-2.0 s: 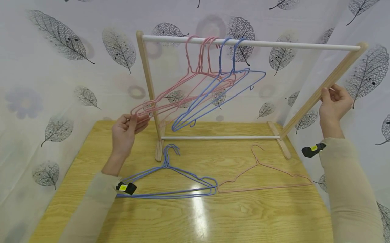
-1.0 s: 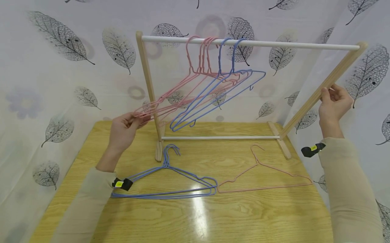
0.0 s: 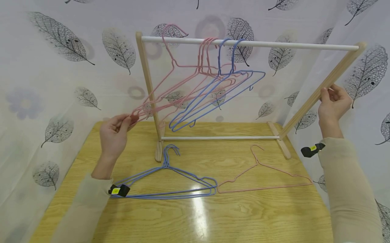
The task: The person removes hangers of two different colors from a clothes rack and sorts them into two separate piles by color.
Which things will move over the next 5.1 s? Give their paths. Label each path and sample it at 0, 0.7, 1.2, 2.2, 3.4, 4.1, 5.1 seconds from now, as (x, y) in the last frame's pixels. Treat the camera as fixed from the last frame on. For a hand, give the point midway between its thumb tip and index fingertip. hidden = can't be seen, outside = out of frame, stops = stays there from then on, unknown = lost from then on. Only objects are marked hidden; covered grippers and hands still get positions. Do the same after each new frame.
pink wire hanger: (174, 81) (170, 88) (169, 88) (181, 82) (178, 89) stops
left hand: (131, 117) (128, 125) (123, 121) (136, 114) (142, 104) (189, 113) (186, 108)

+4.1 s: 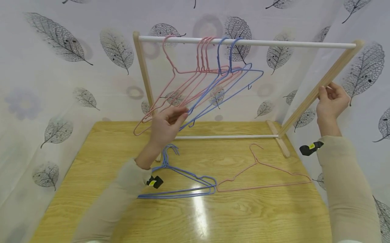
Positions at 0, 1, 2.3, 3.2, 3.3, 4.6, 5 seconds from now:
blue hanger with small hooks: (224, 86) (219, 88) (224, 118) (191, 161) (187, 162) (166, 174) (166, 174)
left hand: (187, 113) (184, 107) (177, 137) (148, 167) (143, 168) (117, 169) (132, 159)

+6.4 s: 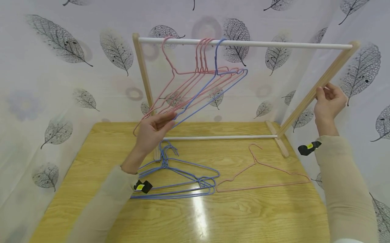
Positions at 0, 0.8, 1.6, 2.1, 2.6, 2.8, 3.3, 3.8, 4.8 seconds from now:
blue wire hanger: (211, 88) (212, 88) (215, 83) (217, 104) (210, 141) (202, 152) (177, 166) (164, 171) (165, 172)
left hand: (174, 120) (189, 113) (182, 107) (176, 123) (168, 152) (162, 160) (138, 171) (128, 177) (130, 159)

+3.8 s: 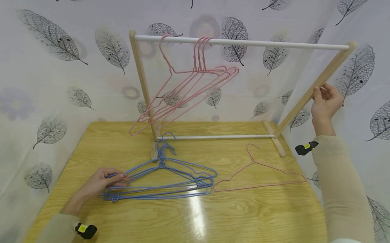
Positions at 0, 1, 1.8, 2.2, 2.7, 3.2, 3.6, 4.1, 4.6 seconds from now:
pink wire hanger: (199, 88) (199, 88) (199, 88) (205, 86) (203, 87) (204, 86) (210, 81) (225, 96) (236, 125)
left hand: (125, 177) (127, 159) (153, 137) (164, 125) (180, 114) (182, 110) (185, 108) (192, 122) (204, 145)

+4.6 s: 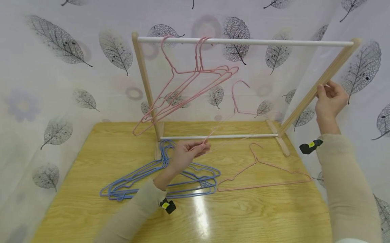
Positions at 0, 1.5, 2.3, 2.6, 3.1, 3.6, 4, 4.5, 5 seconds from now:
pink wire hanger: (238, 124) (260, 173) stops
left hand: (206, 144) (237, 177) (234, 170) (223, 158) (201, 138) (169, 108) (160, 102) (159, 103) (159, 106)

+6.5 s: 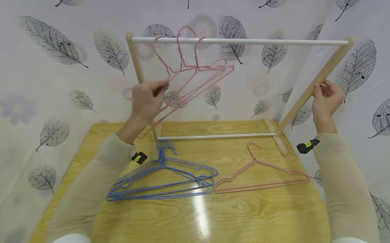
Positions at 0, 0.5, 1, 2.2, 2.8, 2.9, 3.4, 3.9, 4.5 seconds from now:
pink wire hanger: (180, 84) (169, 90) (159, 102) (123, 131) (91, 141) (87, 143) (63, 152) (105, 160) (149, 168)
left hand: (167, 84) (154, 95) (142, 111) (104, 144) (62, 155) (57, 156) (30, 163) unknown

